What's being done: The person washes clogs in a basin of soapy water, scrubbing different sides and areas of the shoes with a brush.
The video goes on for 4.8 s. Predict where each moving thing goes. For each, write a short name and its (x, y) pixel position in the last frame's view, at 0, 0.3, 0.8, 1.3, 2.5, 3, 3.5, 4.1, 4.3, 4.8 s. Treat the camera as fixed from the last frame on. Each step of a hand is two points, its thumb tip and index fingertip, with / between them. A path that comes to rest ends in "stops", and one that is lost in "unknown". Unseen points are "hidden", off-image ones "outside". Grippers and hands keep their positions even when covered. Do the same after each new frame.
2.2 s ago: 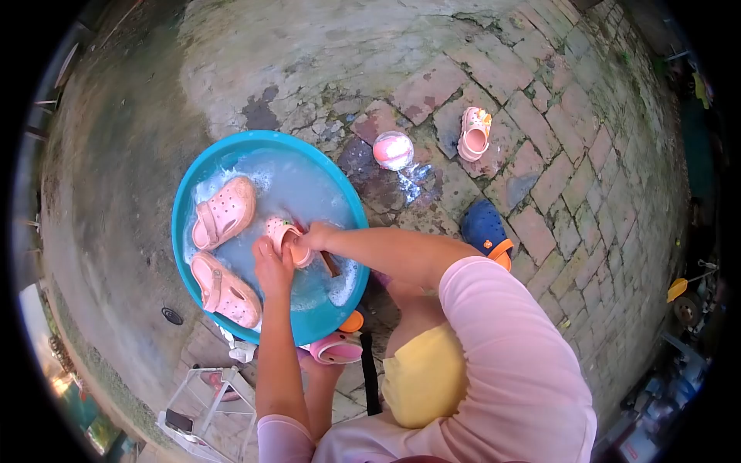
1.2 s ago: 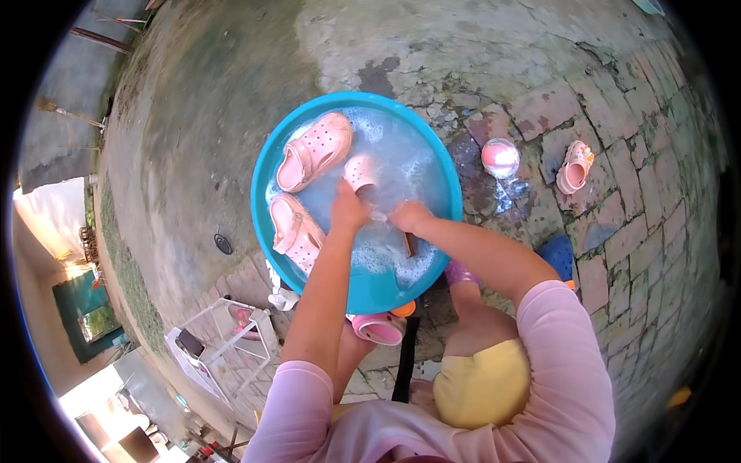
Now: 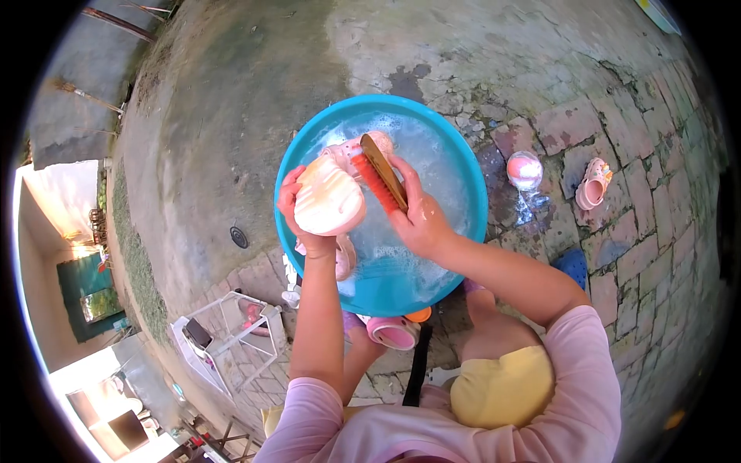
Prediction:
wooden scrub brush with red bristles: (383, 176) (374, 162) (393, 177) (413, 183) (592, 161) (594, 162) (592, 175) (595, 168) (626, 182) (646, 250)
small pink clog with green charm: (328, 197) (306, 175) (310, 178) (366, 189) (551, 136) (574, 162) (575, 166) (576, 166) (604, 172) (633, 241)
small pink clog with yellow charms: (593, 184) (593, 184) (593, 184) (593, 184) (593, 184) (593, 184) (593, 184) (598, 176) (624, 186) (643, 265)
left hand: (309, 194)/(298, 186) (320, 186)/(292, 173) (329, 192)/(313, 185) (385, 226)/(356, 205) (418, 279)/(400, 254) stops
right hand: (391, 209)/(392, 161) (402, 204)/(391, 162) (401, 210)/(405, 173) (384, 194)/(391, 183) (577, 146)/(578, 150) (590, 159)/(588, 160) (591, 191)/(598, 189) (595, 186)/(599, 187) (621, 198)/(626, 199) (637, 258)/(640, 264)

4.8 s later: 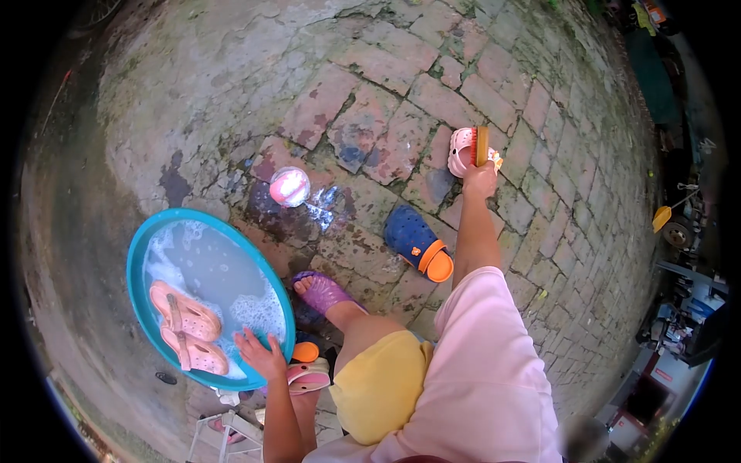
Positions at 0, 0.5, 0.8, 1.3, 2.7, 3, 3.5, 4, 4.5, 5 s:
wooden scrub brush with red bristles: (480, 150) (432, 147) (255, 198) (210, 275) (198, 329) (204, 312) (294, 203) (253, 261) (188, 298) (176, 324)
small pink clog with yellow charms: (492, 162) (476, 171) stops
large pink clog: (184, 310) (184, 310) (184, 310) (184, 310) (237, 329) (237, 325) (233, 325) (229, 323) (220, 332) (208, 340)
left hand: (269, 336)/(243, 327) (269, 336)/(244, 327) (258, 339)/(237, 330) (209, 343)/(186, 349) (210, 335)/(218, 319) (220, 331)/(221, 313) (198, 338)/(212, 310) (209, 332)/(210, 311) (188, 339)/(190, 315) (178, 354)/(180, 326)
right hand: (474, 166)/(483, 166) (426, 162)/(438, 154) (267, 220)/(269, 195) (216, 285)/(200, 253) (218, 337)/(194, 328) (228, 322)/(201, 304) (299, 218)/(293, 194) (254, 251)/(239, 249) (205, 313)/(189, 300) (200, 347)/(182, 331)

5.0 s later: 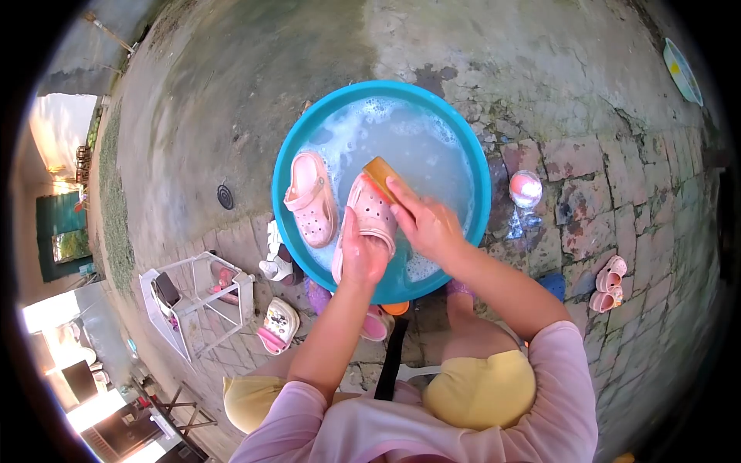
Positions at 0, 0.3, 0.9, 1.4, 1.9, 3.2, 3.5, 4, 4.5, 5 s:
wooden scrub brush with red bristles: (387, 185) (350, 232) (338, 276) (329, 347) (250, 294) (346, 246) (334, 247) (337, 249) (334, 262) (341, 272)
large pink clog: (367, 222) (355, 217) (344, 271) (285, 260) (307, 242) (269, 234) (285, 230) (295, 227) stops
left hand: (341, 206)/(367, 187) (316, 225)/(345, 194) (297, 273)/(328, 225) (240, 275)/(254, 236) (266, 265)/(283, 230) (244, 264)/(248, 224) (258, 259)/(266, 219) (265, 257)/(276, 216) (267, 259)/(267, 220) (264, 257)/(272, 217)
right hand: (388, 225)/(383, 196) (374, 247)/(358, 215) (368, 309)/(348, 260) (354, 363)/(312, 337) (289, 327)/(251, 305) (338, 242)/(377, 248) (324, 245)/(360, 251) (326, 250)/(359, 248) (326, 260)/(355, 252) (333, 259)/(364, 248)

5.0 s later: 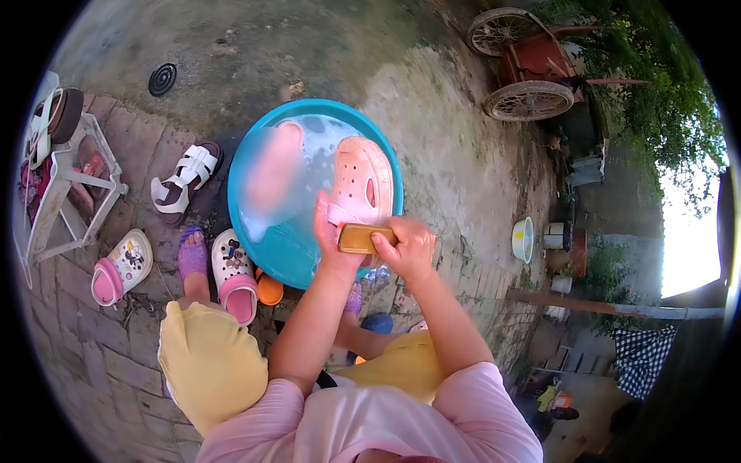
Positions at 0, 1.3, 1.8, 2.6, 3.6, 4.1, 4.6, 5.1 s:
wooden scrub brush with red bristles: (369, 240) (427, 213) (417, 216) (434, 224) (422, 229) (420, 217) (424, 208) (407, 218)
large pink clog: (361, 191) (361, 194) (377, 198) (381, 219) (376, 209) (382, 207) (380, 207) (383, 200)
left hand: (319, 192)/(351, 170) (346, 192)/(360, 180) (350, 194)/(373, 185) (359, 191)/(382, 187) (350, 189)/(374, 183) (359, 194)/(382, 187) (360, 193)/(388, 183) (356, 195)/(375, 184)
right hand: (388, 229)/(404, 232) (432, 212)/(436, 224) (426, 205)/(424, 222) (445, 210)/(441, 223) (433, 215)/(429, 227) (437, 204)/(434, 221) (449, 200)/(442, 218) (432, 206)/(426, 220)

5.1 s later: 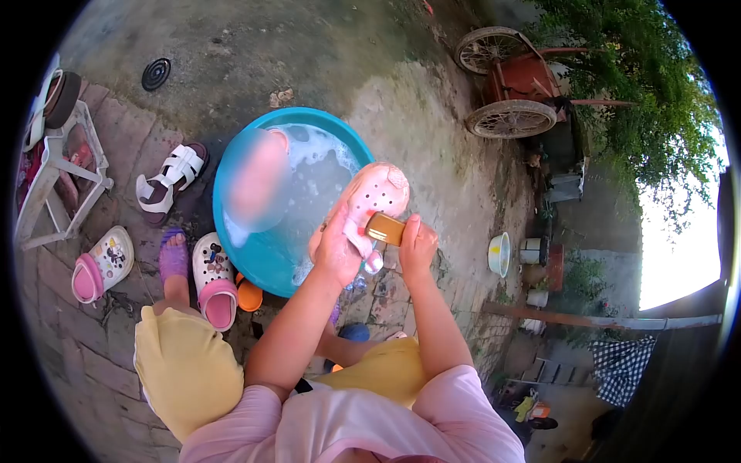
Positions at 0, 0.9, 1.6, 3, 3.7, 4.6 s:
wooden scrub brush with red bristles: (389, 230) (405, 227) (382, 224) (405, 226) (374, 238) (395, 230)
large pink clog: (367, 212) (349, 191) (344, 195) (354, 201) stops
left hand: (342, 206)/(360, 196) (337, 201)/(353, 183) (331, 204)/(351, 190) (342, 205)/(369, 195) (338, 205)/(368, 195) (326, 196)/(358, 186)
right hand: (414, 220)/(408, 232) (423, 215)/(403, 232) (404, 208)/(403, 227) (420, 211)/(417, 228) (414, 214)/(408, 228) (416, 217)/(410, 229)

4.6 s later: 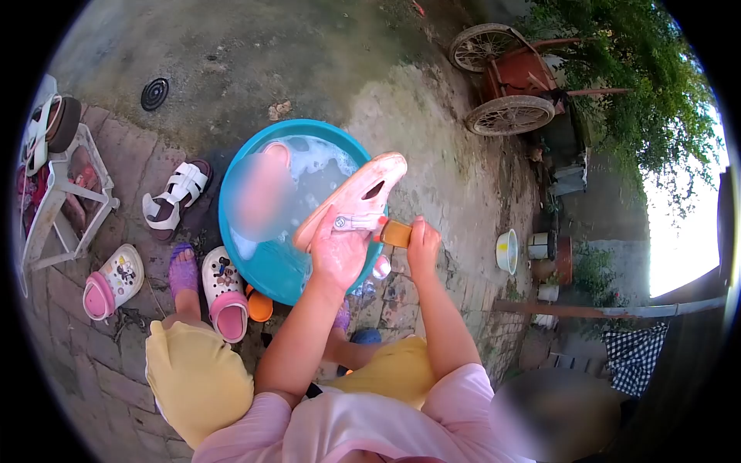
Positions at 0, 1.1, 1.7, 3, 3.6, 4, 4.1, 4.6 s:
wooden scrub brush with red bristles: (398, 235) (410, 221) (397, 236) (421, 222) (400, 234) (393, 237) (377, 242) (380, 250)
large pink clog: (353, 206) (351, 228) (356, 231) (365, 221) (360, 221) (360, 219) (359, 220) (351, 228)
left hand: (327, 205)/(358, 194) (374, 259)/(380, 246) (382, 259)/(386, 256) (341, 208)/(381, 199) (331, 208)/(373, 202) (338, 225)/(380, 207) (344, 234)/(374, 218) (404, 291)/(394, 234)
right hand: (418, 221)/(413, 233) (424, 209)/(417, 226) (419, 216)/(412, 233) (436, 215)/(425, 232) (416, 219)/(411, 235) (419, 217)/(411, 235) (409, 215)/(402, 234) (403, 222)/(405, 238)

